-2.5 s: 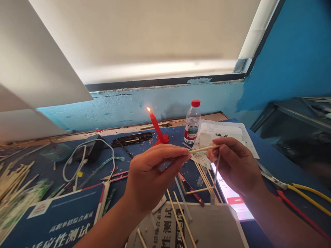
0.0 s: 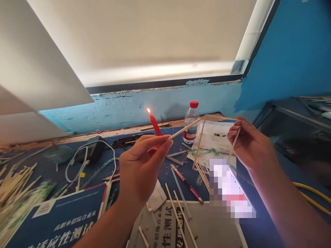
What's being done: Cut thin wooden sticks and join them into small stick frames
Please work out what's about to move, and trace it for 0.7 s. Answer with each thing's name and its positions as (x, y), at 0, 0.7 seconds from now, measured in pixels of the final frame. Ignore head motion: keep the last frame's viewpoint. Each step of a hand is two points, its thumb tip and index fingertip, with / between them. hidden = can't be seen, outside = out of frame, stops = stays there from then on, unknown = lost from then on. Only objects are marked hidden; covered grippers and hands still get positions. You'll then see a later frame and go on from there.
short wooden stick: (182, 130) (164, 168)
left hand: (171, 143)/(171, 140) (163, 174)/(164, 180)
right hand: (238, 123)/(240, 119) (240, 128)/(241, 129)

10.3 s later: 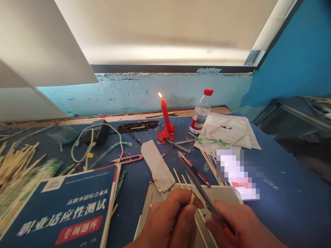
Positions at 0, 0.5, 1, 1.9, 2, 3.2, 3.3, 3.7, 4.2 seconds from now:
short wooden stick: (192, 200) (191, 194) (207, 188) (193, 185) (193, 185) (191, 196) (192, 198) (193, 201) (197, 209)
scissors with red and yellow handles: hidden (219, 197) (236, 177) (206, 184) (206, 184) (204, 187) (204, 187) (205, 187) (207, 184)
left hand: (195, 206)/(202, 208) (189, 187)/(193, 192) (199, 205)/(208, 196) (191, 190)/(195, 193) (191, 191)/(195, 194) (192, 177)/(187, 185) (193, 177)/(188, 186) (196, 181)/(191, 189) (201, 192)/(195, 198)

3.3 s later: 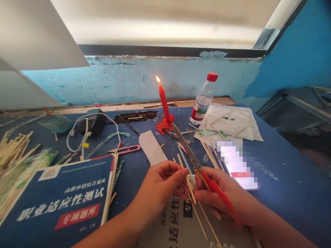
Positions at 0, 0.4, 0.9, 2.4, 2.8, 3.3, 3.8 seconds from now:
short wooden stick: (190, 189) (192, 192) (196, 200) (188, 197) (187, 196) (187, 196) (183, 202)
scissors with red and yellow handles: (204, 178) (205, 178) (207, 175) (216, 193) (215, 193) (216, 195) (214, 199)
left hand: (193, 168)/(187, 177) (196, 172)/(190, 180) (201, 183)/(194, 189) (196, 177)/(187, 189) (196, 175)/(187, 187) (195, 176)/(186, 185) (188, 171)/(189, 184)
right hand: (193, 199)/(199, 192) (193, 199)/(200, 192) (193, 192)/(203, 189) (221, 226)/(206, 200) (219, 225)/(202, 195) (208, 213)/(198, 198) (211, 228)/(199, 210)

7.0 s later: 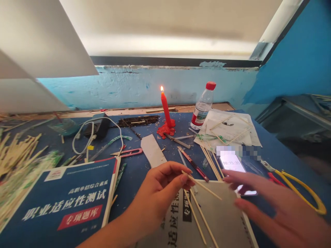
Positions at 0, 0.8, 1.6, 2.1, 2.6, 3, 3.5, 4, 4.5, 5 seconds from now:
short wooden stick: (202, 185) (170, 172) (170, 176) (174, 180) (174, 179) (174, 179) (174, 169) (176, 173) (169, 179) (173, 180)
left hand: (191, 176)/(191, 175) (163, 179)/(162, 156) (163, 180)/(162, 155) (163, 181)/(162, 155) (163, 181)/(162, 155) (163, 181)/(162, 155) (163, 181)/(162, 155) (163, 181)/(163, 155) (164, 181)/(162, 155) (162, 184)/(162, 155)

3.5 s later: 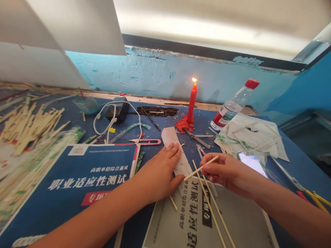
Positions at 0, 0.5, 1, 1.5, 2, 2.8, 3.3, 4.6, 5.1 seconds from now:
short wooden stick: (202, 167) (198, 172) (191, 176) (192, 178) (196, 178) (202, 180) hidden (238, 162) (238, 163)
short wooden stick: (173, 202) (173, 202) (173, 202) (173, 202) (173, 202) (173, 202) hidden (211, 193) (213, 196)
left hand: (183, 177)/(182, 150) (184, 177)/(182, 150) (184, 177)/(182, 150) (183, 180)/(181, 150) (184, 180)/(182, 151) (185, 179)/(182, 151) (201, 168)/(193, 171) (220, 170)/(221, 165) (215, 173)/(216, 160)
right hand: (202, 168)/(204, 168) (203, 176)/(196, 173) (198, 174)/(192, 181) (213, 182)/(203, 191) (202, 175)/(193, 181) (206, 180)/(197, 184) (213, 162)/(210, 161) (233, 164)/(229, 163) (235, 166)/(227, 164)

